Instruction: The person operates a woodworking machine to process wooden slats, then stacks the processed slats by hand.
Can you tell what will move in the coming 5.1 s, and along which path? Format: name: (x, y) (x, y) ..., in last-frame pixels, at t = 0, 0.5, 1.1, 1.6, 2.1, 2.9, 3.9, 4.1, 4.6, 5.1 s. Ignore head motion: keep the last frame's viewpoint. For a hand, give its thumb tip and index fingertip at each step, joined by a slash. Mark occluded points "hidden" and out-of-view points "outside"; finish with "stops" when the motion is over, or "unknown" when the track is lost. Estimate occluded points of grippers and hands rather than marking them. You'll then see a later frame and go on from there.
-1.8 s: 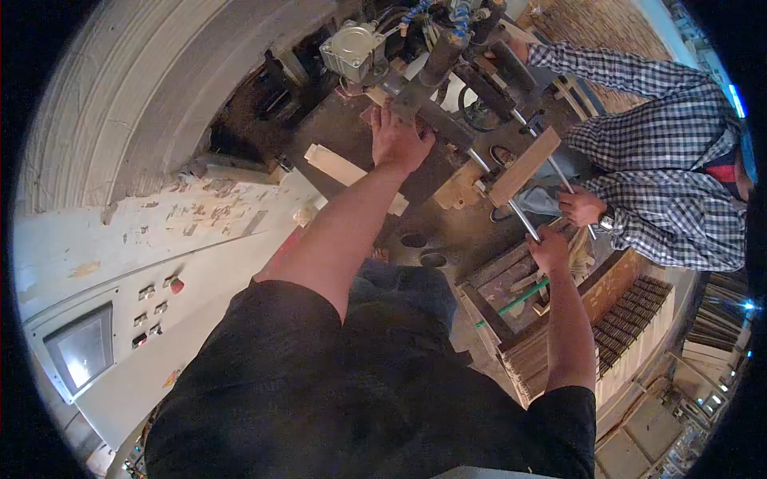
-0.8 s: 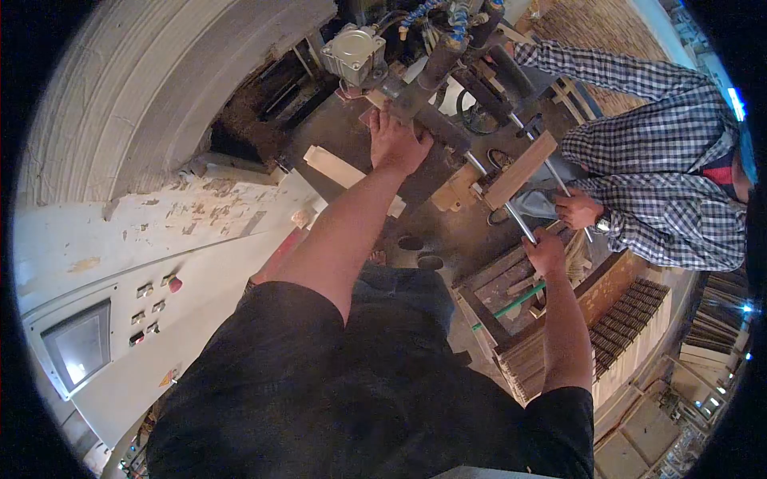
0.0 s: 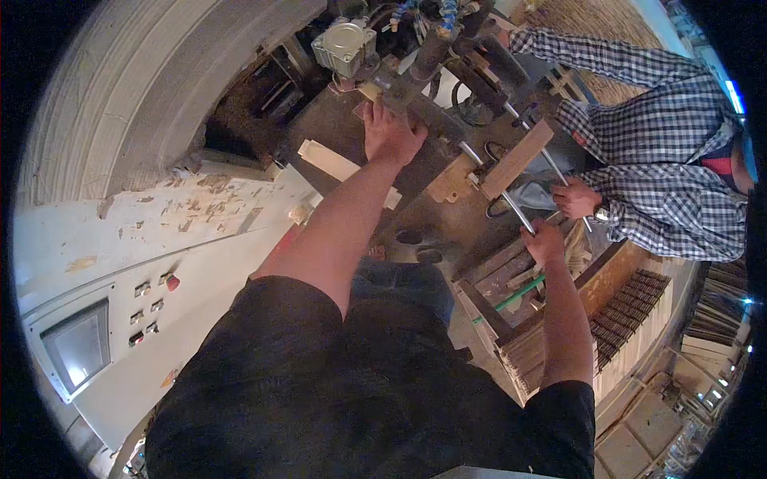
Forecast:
tenoned wooden slat: (388, 105) (388, 109) (392, 110) (389, 108) (367, 179) (381, 175) (381, 175) (381, 175) (381, 175) (376, 182)
wooden slat: (516, 159) (516, 159) (516, 159) (516, 159) (516, 159) (498, 139) (375, 104) (385, 107) (396, 110) (396, 110)
left hand: (422, 122)/(398, 93) (422, 127)/(397, 106) (418, 122)/(394, 96) (395, 129)/(396, 98) (375, 195)/(391, 171) (470, 165)/(465, 133) (378, 100)/(374, 91) (387, 105)/(382, 100) (388, 132)/(384, 127) (343, 182)/(365, 161)

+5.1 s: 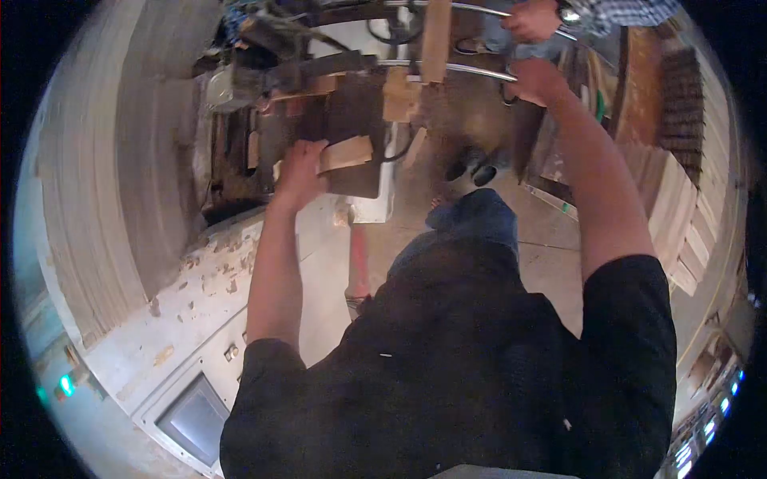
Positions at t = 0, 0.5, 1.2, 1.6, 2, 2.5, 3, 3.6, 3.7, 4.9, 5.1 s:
tenoned wooden slat: (328, 159) (326, 150) (513, 151) (585, 194) (689, 242) (694, 263) (732, 148) (655, 122) (653, 125) (649, 135) (657, 141)
tenoned wooden slat: (328, 151) (337, 147) (533, 155) (602, 200) (699, 259) (701, 276) (737, 157) (657, 122) (656, 125) (650, 133) (658, 139)
left hand: (318, 170)/(320, 142) (342, 161)/(329, 135) (521, 160)/(510, 141) (583, 201)/(578, 185) (669, 273)/(676, 240) (676, 292)/(687, 266) (723, 139)/(717, 115) (657, 123)/(649, 106) (656, 124)/(649, 109) (656, 118)/(649, 98) (657, 115)/(651, 97)
right hand: (511, 86)/(517, 75) (508, 99)/(521, 78) (520, 219)/(527, 195) (583, 247)/(586, 232) (660, 296)/(661, 276) (669, 303)/(672, 288) (706, 269)/(710, 265) (686, 239)/(696, 233) stops

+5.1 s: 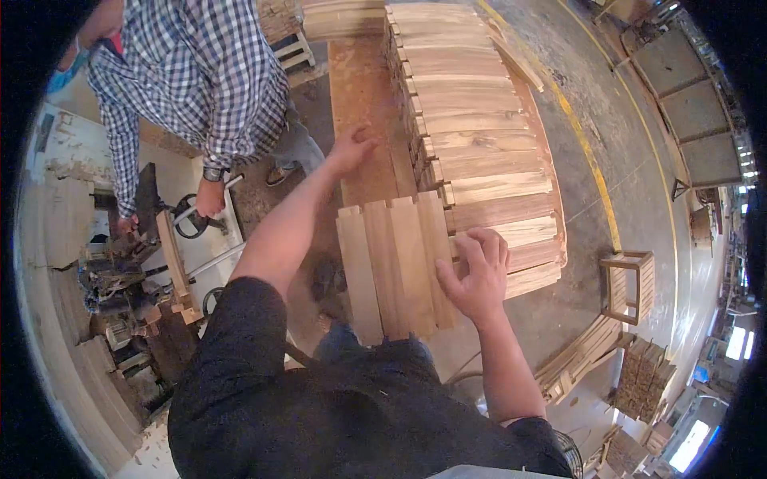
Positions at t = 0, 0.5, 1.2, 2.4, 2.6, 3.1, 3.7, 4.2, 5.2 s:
wooden slat: (150, 319) (150, 319) (150, 319) (150, 319) (150, 319) (150, 319) (150, 319) (150, 324) (231, 341)
wooden slat: (171, 254) (171, 254) (171, 254) (164, 257) (162, 270) (165, 360) (159, 378) (159, 376) (146, 324)
left hand: (375, 141)/(368, 126) outside (209, 375)/(203, 366) (177, 261)/(169, 256) (167, 267)/(156, 258) (175, 358)/(172, 357) (174, 361)/(179, 359) (175, 360)/(180, 358) (158, 312)/(159, 317)
right hand: (444, 264)/(460, 242) (444, 263)/(461, 242) (221, 322)/(214, 305) (232, 256)/(238, 241) (227, 258)/(234, 243) (228, 259)/(233, 242) (161, 337)/(154, 315) (160, 329)/(159, 311) (256, 350)/(257, 339)

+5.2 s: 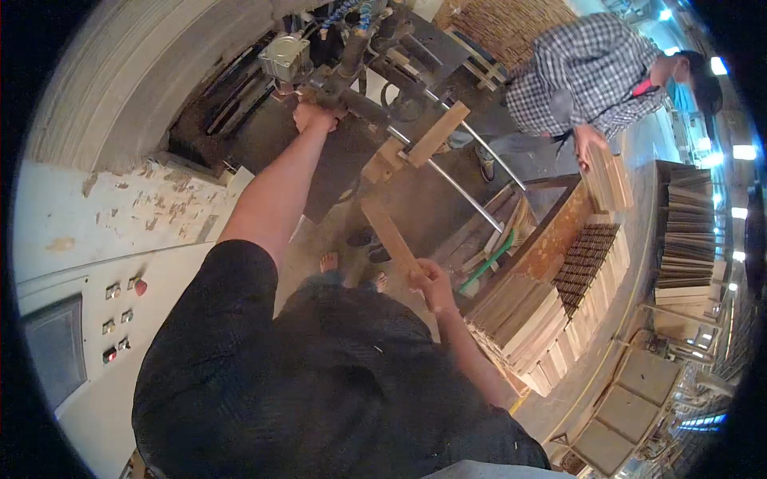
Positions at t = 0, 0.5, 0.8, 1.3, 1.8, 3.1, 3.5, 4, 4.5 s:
wooden slat: (393, 239) (462, 226) (472, 243) (517, 245) (582, 258) hidden hidden hidden hidden
left hand: (329, 111)/(318, 112) (325, 111)/(314, 115) (328, 117)/(322, 111) (502, 262)/(510, 244) (575, 264)/(580, 255) (493, 249)/(490, 250) (423, 267)/(422, 266) (434, 216)/(446, 211) (451, 220)/(471, 210)
right hand: (412, 273)/(412, 264) (448, 272)/(453, 252) (451, 280)/(460, 262) (494, 300)/(511, 287) (544, 339)/(558, 337) (541, 339)/(553, 336) (519, 338)/(524, 337) (404, 343)/(402, 344) (375, 358)/(375, 357)

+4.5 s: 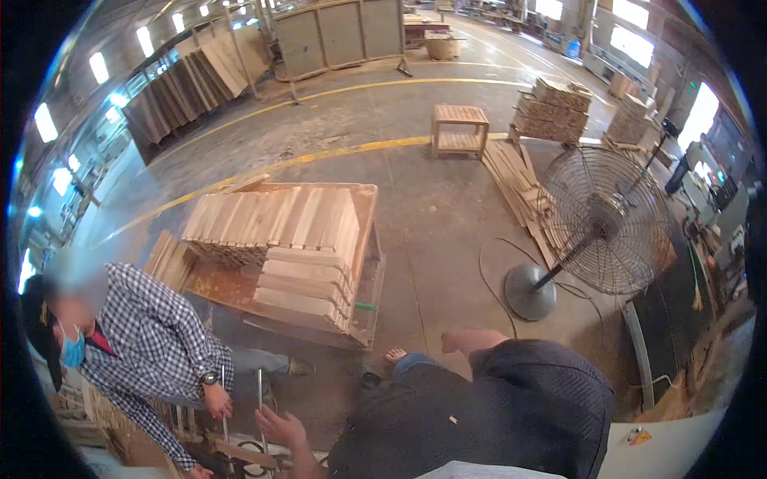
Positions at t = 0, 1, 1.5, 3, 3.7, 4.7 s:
wooden slat: (246, 455) (246, 455) hidden (239, 464) outside outside
left hand: (283, 415)/(264, 408) (273, 410)/(267, 414) (235, 384)/(228, 383) (251, 465)/(244, 471) outside outside
right hand: (445, 350)/(445, 347) (645, 308)/(648, 99) unknown

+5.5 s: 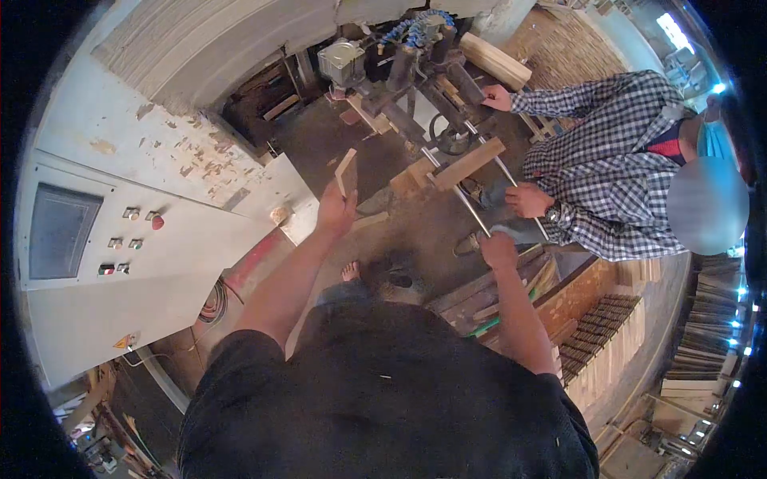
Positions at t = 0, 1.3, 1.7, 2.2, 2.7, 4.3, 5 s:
wooden slat: (368, 114) (362, 112) (344, 191) (372, 214) (375, 215) (425, 222) (595, 374)
wooden slat: (346, 175) (267, 190) (310, 133) (289, 139) (336, 112) (366, 113) (368, 120)
left hand: (353, 193)/(346, 178) (282, 211)/(284, 212) (309, 147)/(307, 133) (303, 129)/(297, 114) (332, 129)/(338, 96) (377, 125)/(369, 110) (382, 147)/(375, 121)
right hand: (481, 237)/(492, 241) (358, 133)/(379, 124) (358, 220)/(373, 205) (390, 251)/(407, 234) (399, 243)/(400, 239) (445, 262)/(447, 255) (567, 389)/(578, 387)

